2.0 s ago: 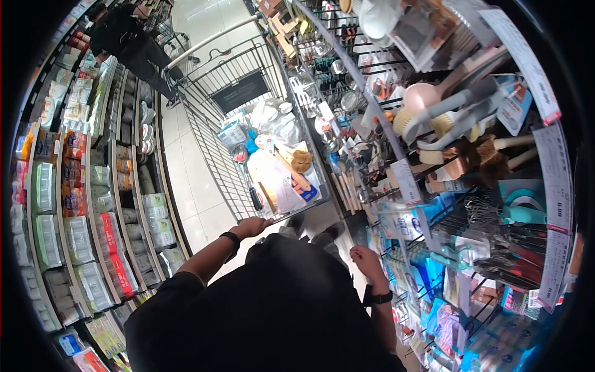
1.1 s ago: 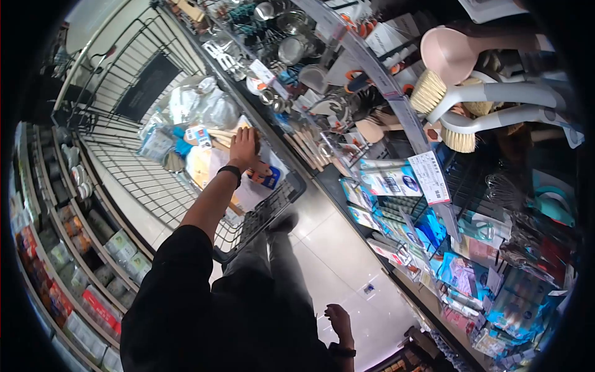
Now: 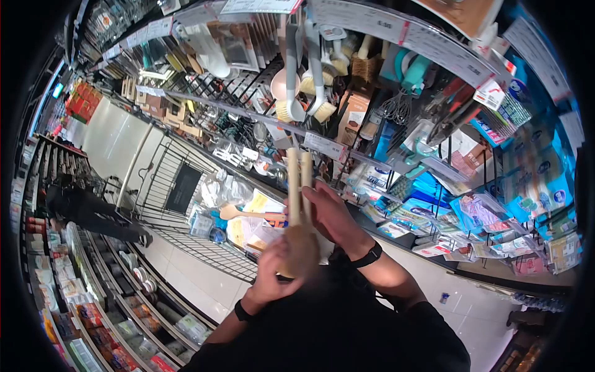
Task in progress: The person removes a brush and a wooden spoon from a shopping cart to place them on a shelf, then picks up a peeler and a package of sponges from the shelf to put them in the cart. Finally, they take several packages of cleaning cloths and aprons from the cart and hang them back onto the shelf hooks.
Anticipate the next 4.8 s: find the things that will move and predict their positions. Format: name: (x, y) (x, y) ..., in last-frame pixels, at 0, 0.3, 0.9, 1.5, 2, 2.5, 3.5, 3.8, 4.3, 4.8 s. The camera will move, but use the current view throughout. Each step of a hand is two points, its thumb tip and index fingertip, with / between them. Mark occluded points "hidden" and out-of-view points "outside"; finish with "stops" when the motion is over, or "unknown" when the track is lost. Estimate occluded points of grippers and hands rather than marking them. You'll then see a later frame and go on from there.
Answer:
wooden-handled coconut fiber brush: (296, 219) (327, 224) (370, 239) (395, 212) (397, 211) (398, 196) (371, 117) (354, 91) (345, 72) (359, 79)
wooden-handled coconut fiber brush: (306, 221) (338, 234) (384, 255) (402, 234) (403, 231) (401, 216) (377, 131) (360, 103) (353, 84) (362, 90)
clear price tag holder marked 6.90: (358, 19) (358, 19) (358, 19) (358, 19) (355, 17) outside stops
left hand: (305, 275)/(287, 251) (312, 267)/(300, 237) (346, 213)/(347, 199) (379, 180)/(385, 164) (287, 26)/(368, 31) outside (334, 20)/outside (329, 29)/outside (342, 51)/outside (352, 59)/outside
right hand: (310, 188)/(294, 187) (320, 206)/(312, 197) (361, 227)/(352, 220) (390, 204)/(387, 181) (393, 203)/(393, 169) (398, 181)/(399, 145) (375, 89)/(368, 64) (368, 57)/(352, 30) (351, 54)/(346, 45) (367, 50)/(354, 50)

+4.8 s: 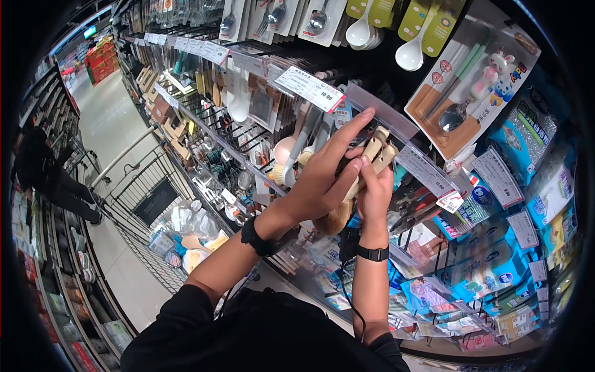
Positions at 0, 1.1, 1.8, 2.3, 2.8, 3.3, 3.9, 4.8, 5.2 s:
wooden-handled coconut fiber brush: (356, 177) (366, 155) (361, 168) (364, 148) hidden hidden (346, 160) stops
wooden-handled coconut fiber brush: (357, 188) (363, 187) (359, 191) (376, 184) (351, 211) (347, 196) (346, 196) (355, 160) (343, 179)
left hand: (357, 163)/(366, 116) (366, 156)/(369, 106) (352, 157)/(372, 121) (351, 159)/(373, 122) (357, 171)/(376, 119) (357, 139)/(358, 115) (348, 140)/(355, 134) (278, 204)/(283, 196) (217, 293)/(218, 289)
right hand: (368, 154)/(358, 150) (377, 140)/(370, 133) (367, 159)/(361, 160) (376, 154)/(379, 152) (356, 183)/(345, 178) (374, 148)/(356, 147) (374, 145)/(356, 145) (359, 149)/(365, 149) (308, 224)/(305, 212)

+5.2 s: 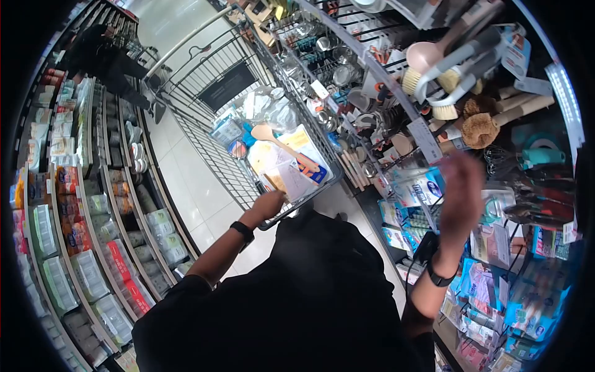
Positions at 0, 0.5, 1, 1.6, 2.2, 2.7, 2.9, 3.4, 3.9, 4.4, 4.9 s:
wooden spoon with blue and orange card: (290, 152) (290, 152) (289, 136) (314, 146) (398, 263) (471, 354) (455, 339) (456, 292) (417, 203) (398, 191) (407, 183)
wooden spoon with blue and orange card: hidden hidden hidden (294, 159) (321, 184) (426, 238) (412, 239) (424, 240) (393, 206) (389, 195) (393, 187)
left hand: (283, 201)/(285, 195) (278, 183)/(282, 180) (295, 155)/(300, 148) (291, 152)/(293, 151) (323, 197)/(325, 185) (395, 281)/(403, 260) (411, 268)/(413, 244) (426, 219)/(430, 213) (397, 174)/(400, 169) (398, 170)/(399, 171) (415, 148)/(421, 138)
right hand: (450, 169)/(454, 151) (375, 264)/(373, 263) (352, 319)/(352, 317) (340, 319)/(341, 316) (384, 262)/(399, 244) (383, 285)/(379, 282) (378, 290)/(374, 290) (390, 263)/(386, 252) (372, 229)/(365, 225) (419, 199)/(421, 190) (426, 172)/(423, 168)

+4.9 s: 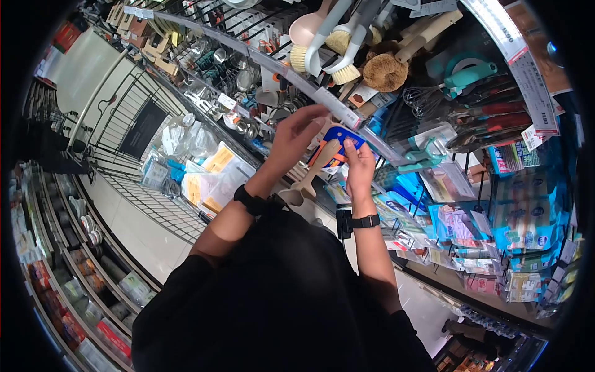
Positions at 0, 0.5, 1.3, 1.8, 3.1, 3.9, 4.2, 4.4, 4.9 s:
wooden spoon with blue and orange card: (323, 160) (317, 141) (316, 140) (321, 138) (328, 125) (332, 125) (337, 126) (339, 129) (346, 131)
wooden spoon with blue and orange card: (318, 169) (316, 148) (312, 149) (318, 144) (327, 131) (324, 128) (329, 129) (332, 132) (339, 134)
left hand: (321, 121)/(325, 109) (312, 106)/(323, 85) (313, 121)/(317, 89) (313, 121)/(318, 91) (297, 139)/(305, 119) (217, 202)/(221, 192) (221, 203)/(224, 193) (221, 206)/(225, 197) (220, 212)/(223, 203)
right hand: (346, 142)/(343, 138) (341, 118)/(336, 112) (345, 114)/(346, 111) (345, 114)/(346, 112) (357, 103)/(355, 103) (366, 84)/(365, 82) (367, 84)/(366, 84) (368, 83)/(367, 82) (369, 83)/(371, 81)

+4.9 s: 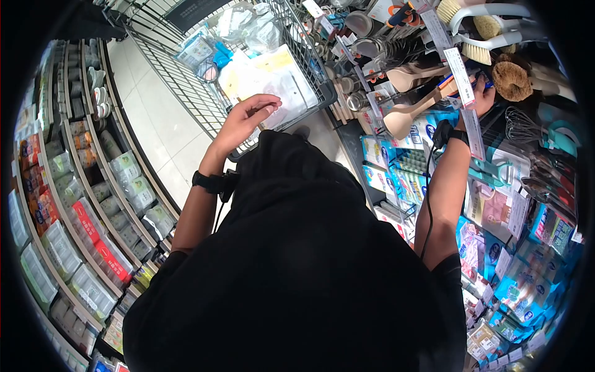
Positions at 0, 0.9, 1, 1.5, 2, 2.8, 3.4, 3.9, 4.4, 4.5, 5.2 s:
wooden spoon with blue and orange card: (430, 100) (422, 85) (418, 82) (418, 82) (418, 82) (417, 80) (419, 87) (434, 99) (430, 93) (428, 93) (430, 77)
wooden spoon with blue and orange card: (428, 99) (429, 94) (431, 92) (427, 95) (423, 89) (422, 75) (422, 75) (422, 75) (422, 75) (422, 75) hidden
left hand: (271, 109)/(279, 101) (279, 109)/(286, 104) (278, 109)/(285, 104) (261, 139)/(262, 131) (263, 136)/(261, 135) stops
right hand: (481, 76)/(481, 75) (476, 80)/(471, 79) (464, 83)/(461, 82) (416, 93)/(418, 92) (418, 87)/(417, 85) (398, 82)/(398, 84) (405, 87)/(404, 88) (417, 104)/(419, 107) (413, 97)/(413, 99) (412, 96)/(412, 98) (408, 85)/(407, 81)

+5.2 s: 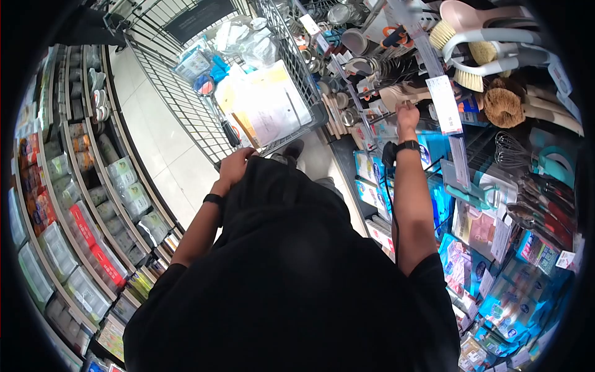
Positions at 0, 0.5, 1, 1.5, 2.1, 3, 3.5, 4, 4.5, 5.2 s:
black-handled steel ladles on white cards: (230, 133) (230, 133) (230, 133) (241, 134) (244, 138) (241, 170) (384, 291) (416, 300) (414, 305) (410, 301)
left hand: (257, 155)/(254, 152) (241, 135)/(244, 132) (239, 133)/(239, 131) (235, 135)/(249, 130) (239, 138)/(238, 136) (222, 141)/(211, 108) (382, 274)/(387, 250) (426, 262)/(430, 247) (424, 260)/(427, 247) (403, 267)/(410, 254)
right hand: (400, 105)/(400, 101) (360, 165)/(355, 160) (365, 225)/(362, 222) (358, 232)/(355, 230) (350, 247)/(347, 245) (372, 220)/(374, 206) (342, 238)/(351, 238) (371, 264)/(373, 263) (393, 270)/(375, 266) (397, 264)/(379, 262)

